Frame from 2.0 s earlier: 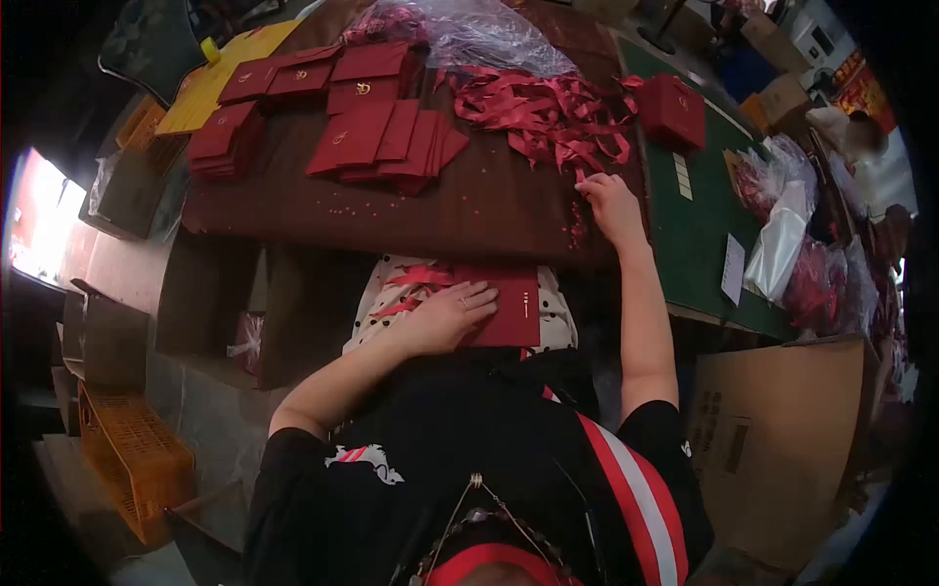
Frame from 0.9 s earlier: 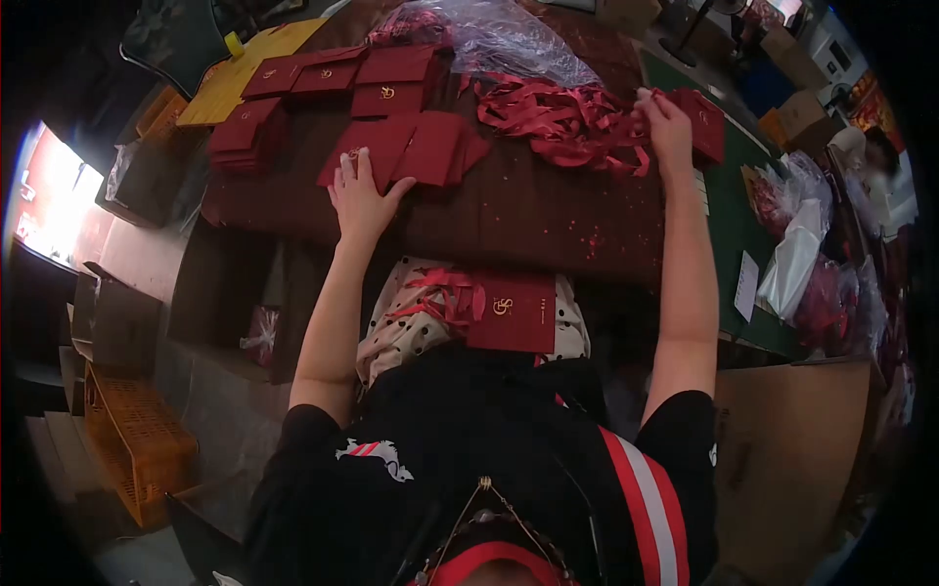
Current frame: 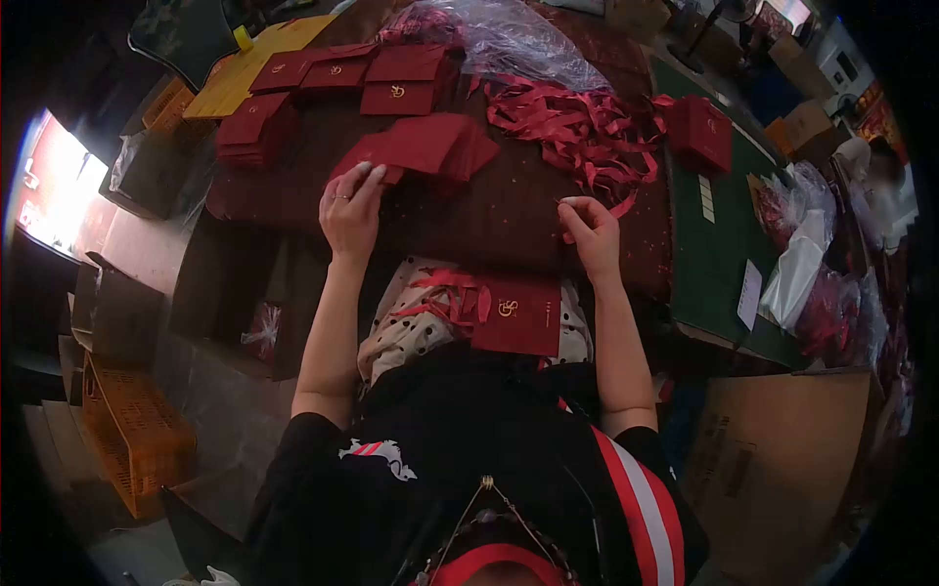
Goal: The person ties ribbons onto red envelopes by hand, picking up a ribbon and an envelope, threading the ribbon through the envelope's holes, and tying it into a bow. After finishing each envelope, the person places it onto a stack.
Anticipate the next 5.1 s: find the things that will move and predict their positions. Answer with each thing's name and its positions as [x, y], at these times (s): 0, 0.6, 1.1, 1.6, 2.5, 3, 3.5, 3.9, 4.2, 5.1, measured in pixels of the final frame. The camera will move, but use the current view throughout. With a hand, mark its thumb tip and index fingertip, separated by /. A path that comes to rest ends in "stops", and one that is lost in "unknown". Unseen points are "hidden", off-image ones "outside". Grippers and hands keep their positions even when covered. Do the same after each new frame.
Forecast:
red paper envelope with gold logo: [373, 157] [338, 166] [507, 246] [504, 254] [497, 284] [503, 290] [513, 288] [519, 273] [518, 264] [542, 230]
red satin ribbon: [613, 212] [557, 212] [564, 255] [581, 218] [586, 244] [589, 251] [599, 260] [606, 275] [607, 277] [546, 215]
left hand: [373, 182]/[375, 164] [308, 192]/[312, 176] [509, 304]/[527, 290] [479, 250]/[460, 222] [483, 262]/[480, 240] [490, 270]/[497, 245] [487, 254]/[497, 237] [499, 223]/[502, 214] [483, 222]/[484, 217] [505, 241]/[503, 210]
right hand: [562, 205]/[561, 203] [438, 171]/[441, 167] [559, 207]/[558, 206] [521, 237]/[529, 235] [499, 253]/[506, 249] [503, 256]/[509, 250] [513, 252]/[516, 243] [516, 227]/[517, 217] [509, 233]/[512, 208] [614, 255]/[601, 245]

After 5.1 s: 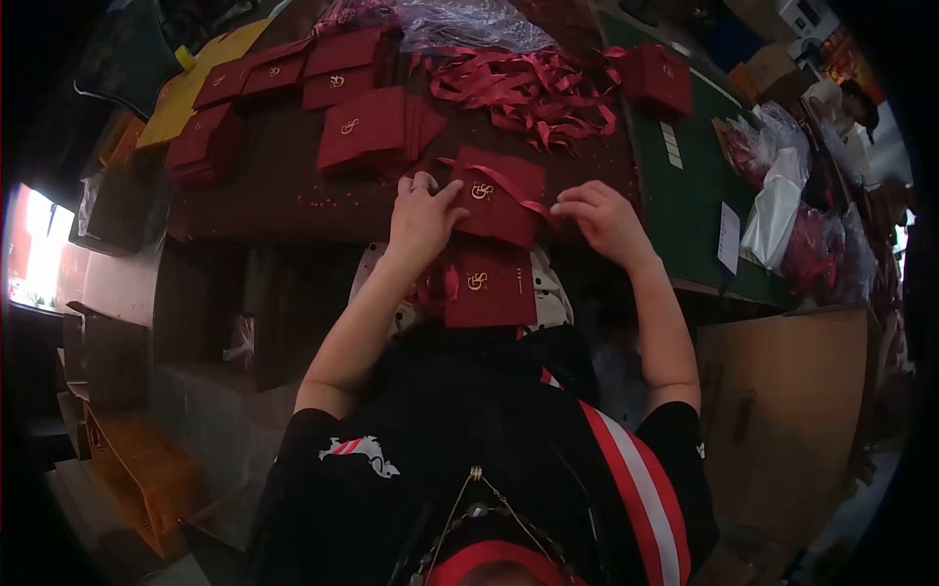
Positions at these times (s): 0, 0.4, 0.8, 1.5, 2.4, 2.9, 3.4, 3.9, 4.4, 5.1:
red paper envelope with gold logo: [499, 196] [493, 196] [487, 198] [495, 185] [494, 190] [497, 199] [502, 200] [491, 214] [489, 218] [473, 222]
red satin ribbon: [500, 180] [489, 173] [450, 175] [452, 169] [455, 173] [440, 215] [445, 174] hidden hidden [426, 190]
red satin ribbon: hidden hidden hidden hidden hidden hidden hidden hidden [539, 136] [508, 154]
left hand: [462, 214]/[455, 182] [462, 210]/[437, 196] [457, 228]/[437, 200] [461, 237]/[444, 213] [445, 209]/[448, 199] [364, 214]/[364, 212] [456, 232]/[465, 216] [457, 170]/[445, 151] [466, 224]/[433, 196] [458, 224]/[438, 192]
right hand: [578, 211]/[562, 203] [536, 219]/[532, 209] [468, 200]/[467, 191] [471, 212]/[466, 204] [467, 217]/[474, 198] [477, 212]/[491, 192] [533, 164]/[534, 155] [553, 150]/[549, 146] [549, 150]/[543, 145] [465, 193]/[472, 189]

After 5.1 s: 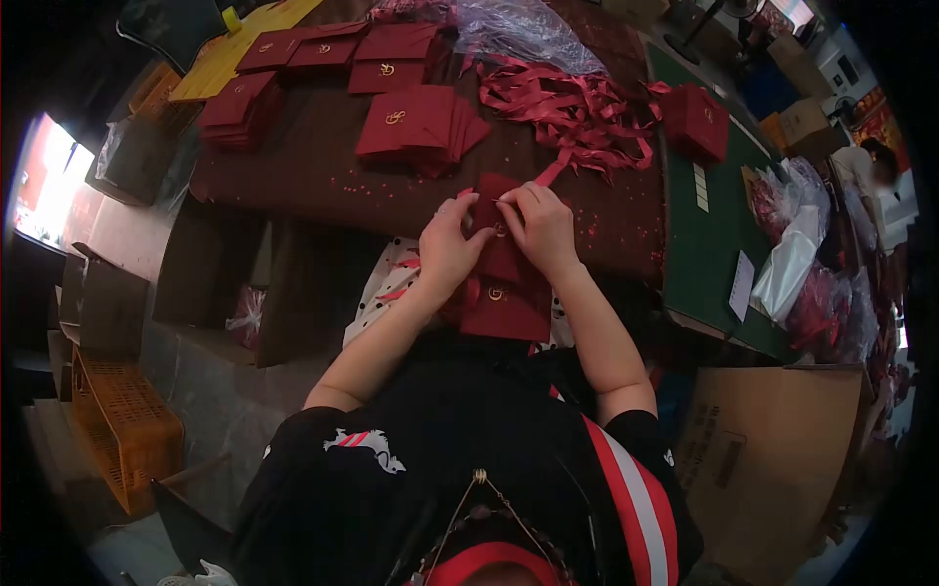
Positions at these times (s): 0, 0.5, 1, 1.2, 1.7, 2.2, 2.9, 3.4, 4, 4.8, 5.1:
red paper envelope with gold logo: [506, 234] [503, 240] [505, 241] [509, 245] [513, 248] [519, 246] [530, 234] [525, 213] [522, 197] [517, 195] [514, 194]
red satin ribbon: [552, 173] [551, 177] [549, 176] [553, 179] [575, 182] [577, 173] [528, 199] [528, 182] [487, 176] stops
left hand: [490, 233]/[475, 198] [497, 239]/[486, 198] [496, 242]/[483, 198] [497, 244]/[486, 200] [491, 242]/[487, 205] [487, 208]/[488, 198] [500, 256]/[495, 222] [499, 228]/[481, 191] [486, 230]/[473, 207] [480, 234]/[482, 207] [479, 232]/[480, 206]
right hand: [503, 204]/[510, 202] [505, 204]/[512, 201] [502, 208]/[510, 206] [503, 211]/[510, 209] [504, 214]/[511, 210] [500, 218]/[515, 206] [598, 177]/[606, 185] [600, 167]/[602, 159] [504, 216]/[507, 207] [492, 225]/[496, 218] [490, 223]/[493, 217]

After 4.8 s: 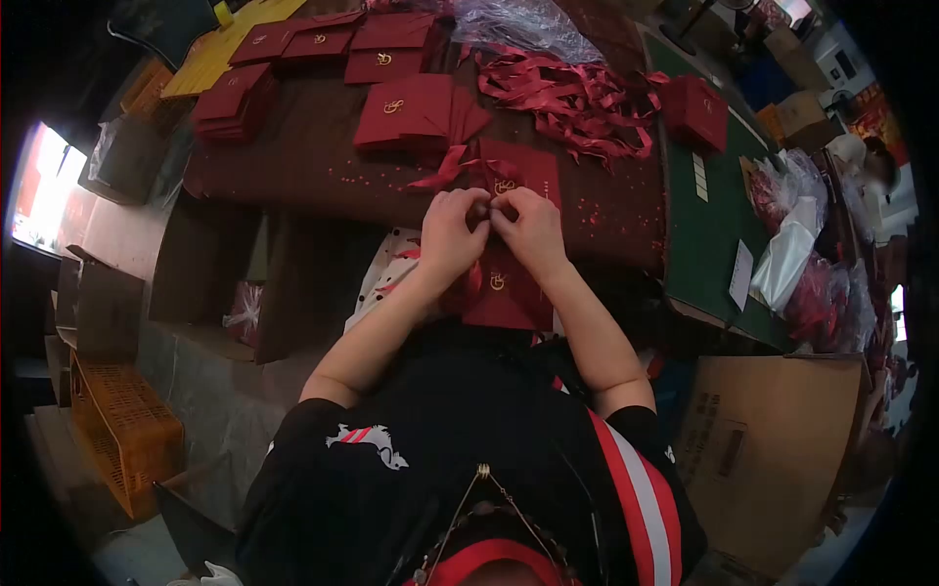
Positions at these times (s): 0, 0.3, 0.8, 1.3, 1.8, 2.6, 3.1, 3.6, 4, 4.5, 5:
red paper envelope with gold logo: [519, 183] [517, 182] [513, 181] [513, 184] [517, 189] [520, 189] [534, 194] [522, 276] [542, 271] [505, 295] [505, 295]
red paper envelope with gold logo: [405, 108] [405, 108] [405, 108] [405, 108] [405, 108] [405, 108] [405, 108] [405, 108] [405, 108] [405, 108] [442, 135]
red satin ribbon: [487, 166] [484, 167] [480, 165] [483, 169] [480, 173] [490, 171] [470, 206] [429, 252] [437, 264] [437, 270] [438, 275]
left hand: [482, 223]/[484, 196] [480, 221]/[481, 195] [471, 224]/[467, 195] [471, 227]/[465, 198] [471, 229]/[473, 201] [473, 212]/[478, 202] [393, 206]/[395, 198] [477, 304]/[496, 277] [533, 334]/[549, 274] [477, 288]/[500, 257] [464, 194]/[446, 145]
right hand: [494, 214]/[498, 207] [492, 212]/[495, 205] [485, 209]/[490, 202] [488, 210]/[487, 204] [485, 212]/[498, 202] [489, 219]/[495, 209] [513, 212]/[522, 190] [533, 243]/[534, 235] [589, 171]/[590, 169] [585, 165]/[578, 152] [579, 167]/[571, 156]

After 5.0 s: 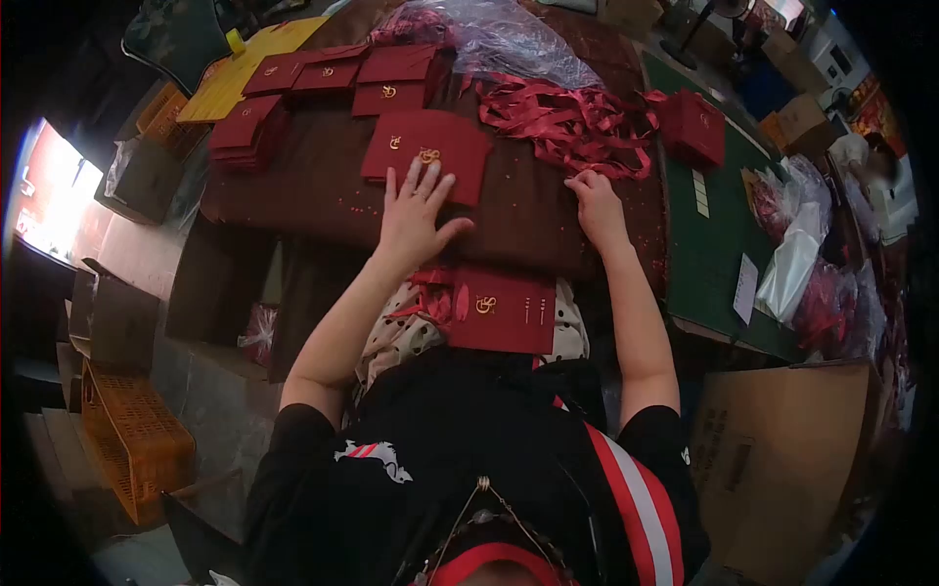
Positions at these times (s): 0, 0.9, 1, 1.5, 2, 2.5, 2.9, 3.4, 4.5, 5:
red paper envelope with gold logo: [445, 166] [498, 226] [499, 226] [503, 249] [501, 256] [504, 256] [515, 266] [515, 258] [512, 236] [514, 235]
red satin ribbon: hidden [555, 159] [546, 172] [538, 187] [538, 188] [538, 181] [548, 187] [494, 218] [477, 204] [477, 201]
left hand: [466, 222]/[449, 176] [485, 230]/[449, 201] [481, 231]/[447, 201] [486, 242]/[468, 219] [488, 243]/[477, 207] [483, 244]/[487, 210] [478, 225]/[488, 217] [401, 214]/[400, 200] [496, 245]/[473, 221] [493, 257]/[471, 236]
right hand: [578, 191]/[569, 181] [566, 186]/[564, 181] [558, 200]/[559, 193] [501, 223]/[505, 217] [499, 226]/[504, 219] [503, 224]/[512, 215] [501, 237]/[508, 222] [512, 229]/[522, 210] [521, 229]/[512, 219] [515, 228]/[519, 213]

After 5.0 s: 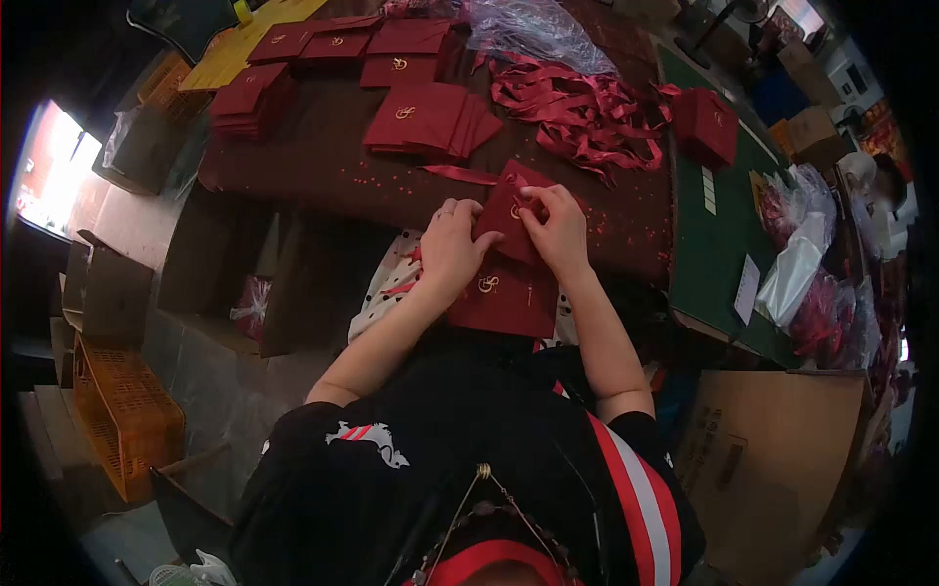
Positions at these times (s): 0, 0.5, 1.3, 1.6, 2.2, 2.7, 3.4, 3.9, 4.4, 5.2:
red paper envelope with gold logo: [521, 215] [523, 214] [531, 207] [534, 204] [539, 207] [544, 209] [545, 217] [516, 233] [500, 242] [496, 256]
red satin ribbon: [486, 179] [485, 179] [484, 184] [485, 184] [489, 185] [498, 201] hidden hidden hidden hidden
red satin ribbon: hidden hidden hidden hidden hidden hidden [583, 162] [549, 162] [510, 166] [521, 177]
left hand: [498, 237]/[477, 213] [499, 235]/[475, 211] [492, 238]/[482, 217] [489, 233]/[481, 213] [485, 228]/[491, 214] [439, 204]/[440, 200] [496, 234]/[512, 218] [488, 186]/[480, 171] [488, 233]/[459, 200] [484, 233]/[470, 211]
right hand: [523, 209]/[527, 193] [527, 217]/[526, 195] [508, 222]/[511, 214] [502, 230]/[504, 222] [510, 223]/[512, 205] [529, 211]/[544, 191] [609, 180]/[600, 175] [568, 193]/[571, 186] [507, 214]/[511, 206] [493, 220]/[500, 214]

